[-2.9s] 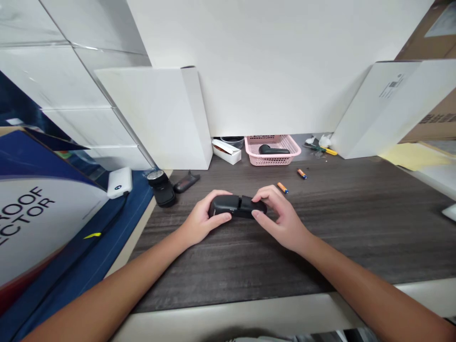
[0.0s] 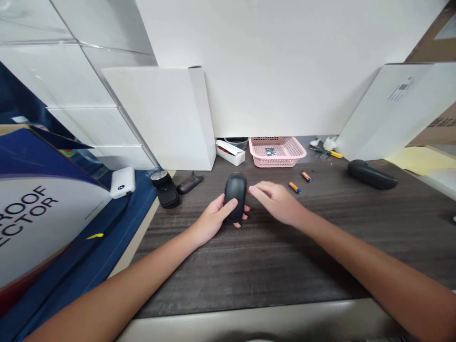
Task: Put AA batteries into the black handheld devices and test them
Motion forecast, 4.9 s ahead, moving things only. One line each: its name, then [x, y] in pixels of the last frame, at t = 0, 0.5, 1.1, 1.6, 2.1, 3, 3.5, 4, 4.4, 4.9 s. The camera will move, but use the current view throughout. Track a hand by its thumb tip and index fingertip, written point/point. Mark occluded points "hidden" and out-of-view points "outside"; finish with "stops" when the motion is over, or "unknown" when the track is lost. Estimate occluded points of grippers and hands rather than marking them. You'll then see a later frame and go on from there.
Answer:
black handheld lint shaver: [234, 197] [231, 194] [228, 196] [228, 193] [230, 192] [241, 197] [244, 192] [254, 192] [239, 195] [237, 195]
black battery cover: [233, 210] [231, 209] [231, 253] stops
orange and blue AA battery: [294, 187] [287, 185] [232, 199] [225, 205] hidden hidden hidden hidden hidden hidden
orange and blue AA battery: [306, 177] [306, 177] [306, 177] [308, 175] [233, 202] hidden hidden hidden hidden hidden
left hand: [239, 199]/[243, 200] [240, 198]/[236, 196] [227, 189]/[235, 194] [230, 189]/[231, 200] [231, 194]/[233, 196] [240, 212]/[242, 196] [242, 215]/[241, 195] [233, 201]/[230, 187] [239, 209]/[235, 193] [239, 210]/[234, 192]
right hand: [250, 189]/[255, 203] [287, 187]/[292, 191] [237, 197]/[232, 192] [300, 166]/[310, 170] [234, 210]/[249, 218] [240, 204]/[249, 180] [246, 196]/[246, 189] [258, 179]/[247, 188] [249, 194]/[240, 184] [247, 196]/[240, 184]

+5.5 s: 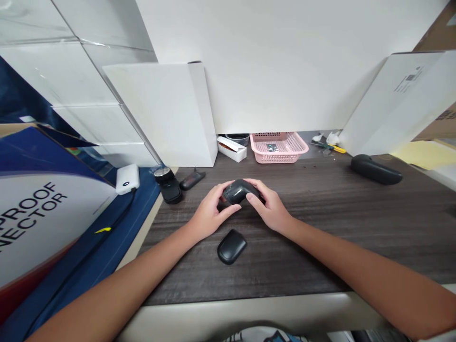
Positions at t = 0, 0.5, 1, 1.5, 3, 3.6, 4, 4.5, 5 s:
black handheld lint shaver: [241, 192] [239, 201] [237, 190] [238, 190] [233, 195] [232, 193] [235, 197] [234, 189] [240, 198]
left hand: [240, 206]/[236, 183] [239, 213]/[236, 191] [235, 200]/[229, 189] [229, 195]/[230, 188] [232, 204]/[225, 185] [225, 190]/[227, 196] [214, 182]/[232, 216] [220, 184]/[229, 213] [233, 199]/[234, 197]
right hand: [247, 196]/[243, 183] [238, 212]/[239, 188] [248, 197]/[247, 188] [246, 198]/[247, 191] [241, 208]/[243, 190] [245, 203]/[244, 196] [251, 188]/[254, 208] [250, 191]/[247, 188] [243, 196]/[249, 199]

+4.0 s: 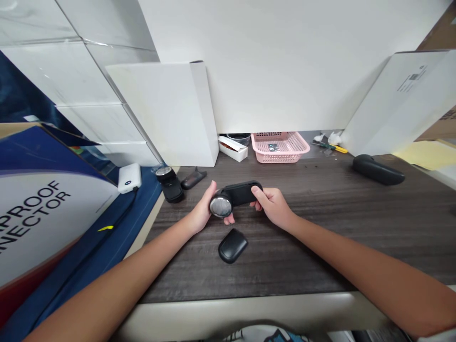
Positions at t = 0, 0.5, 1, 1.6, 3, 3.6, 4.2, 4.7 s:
black handheld lint shaver: [236, 197] [235, 188] [242, 197] [232, 195] [232, 188] [232, 186] [240, 197] [238, 198]
left hand: [216, 181]/[233, 215] [221, 183]/[230, 212] [235, 198]/[235, 197] [222, 183]/[225, 194] [226, 188]/[221, 187] [222, 183]/[226, 188] [242, 211]/[237, 184] [243, 215]/[232, 178]
right hand: [252, 188]/[255, 207] [251, 191]/[248, 188] [245, 196]/[250, 199] [239, 209]/[240, 199] [253, 195]/[239, 186] [259, 179]/[253, 183] [251, 196]/[245, 189] [251, 198]/[244, 181]

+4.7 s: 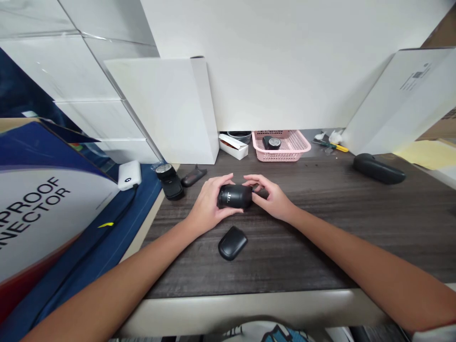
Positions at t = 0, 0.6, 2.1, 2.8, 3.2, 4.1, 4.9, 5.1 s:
black handheld lint shaver: [238, 196] [237, 196] [218, 185] [232, 193] [230, 190] [230, 187] [236, 199] [234, 207]
black battery cover: [232, 243] [232, 243] [232, 243] [255, 185] [243, 192] [240, 188] [245, 205] [240, 217]
left hand: [243, 212]/[233, 176] [244, 212]/[235, 185] [229, 192]/[214, 173] [219, 179]/[228, 193] [221, 179]/[226, 187] [215, 176]/[225, 185] [225, 181]/[234, 200] [223, 189]/[230, 197]
right hand: [251, 195]/[245, 179] [251, 195]/[244, 187] [240, 232]/[231, 212] [255, 194]/[251, 175] [250, 200]/[243, 190] [249, 199]/[238, 186] [241, 234]/[236, 186] [242, 248]/[235, 187]

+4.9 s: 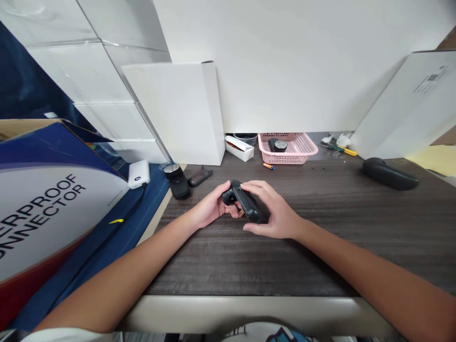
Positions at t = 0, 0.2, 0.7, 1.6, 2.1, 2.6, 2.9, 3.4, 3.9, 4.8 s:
black handheld lint shaver: [242, 199] [240, 208] [241, 226] [236, 209] [271, 177] [285, 162] [274, 167] [295, 155] [317, 147] [260, 227]
black battery cover: [251, 206] [246, 217] [245, 238] [244, 227] [265, 197] [313, 128] [305, 147] [342, 149] [378, 166] hidden
left hand: [231, 182]/[239, 201] [229, 190]/[236, 197] [226, 204]/[241, 200] [246, 219]/[242, 197] [274, 209]/[278, 148] [273, 217]/[268, 162] [250, 215]/[261, 167] [243, 197]/[281, 124] [273, 182]/[280, 117] [260, 207]/[283, 177]
right hand: [246, 234]/[242, 187] [247, 249]/[241, 187] [248, 276]/[236, 197] [247, 267]/[242, 184] [271, 210]/[262, 163] [276, 177]/[268, 124] [285, 169]/[278, 130] [315, 178]/[312, 127] [314, 195]/[321, 127] [271, 223]/[243, 160]

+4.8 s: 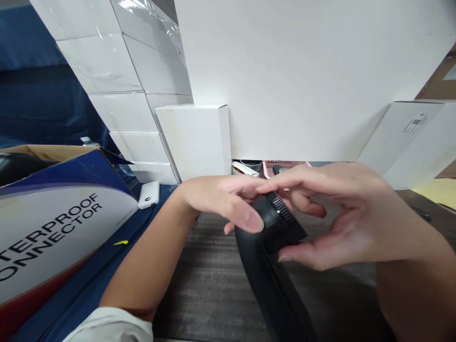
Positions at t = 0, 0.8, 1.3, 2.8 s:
black handheld lint shaver: [271, 256] [278, 246] [280, 219] [275, 173]
left hand: [271, 238]/[289, 208] [312, 220]/[342, 212] [331, 204]/[328, 194] [265, 276]/[298, 127]

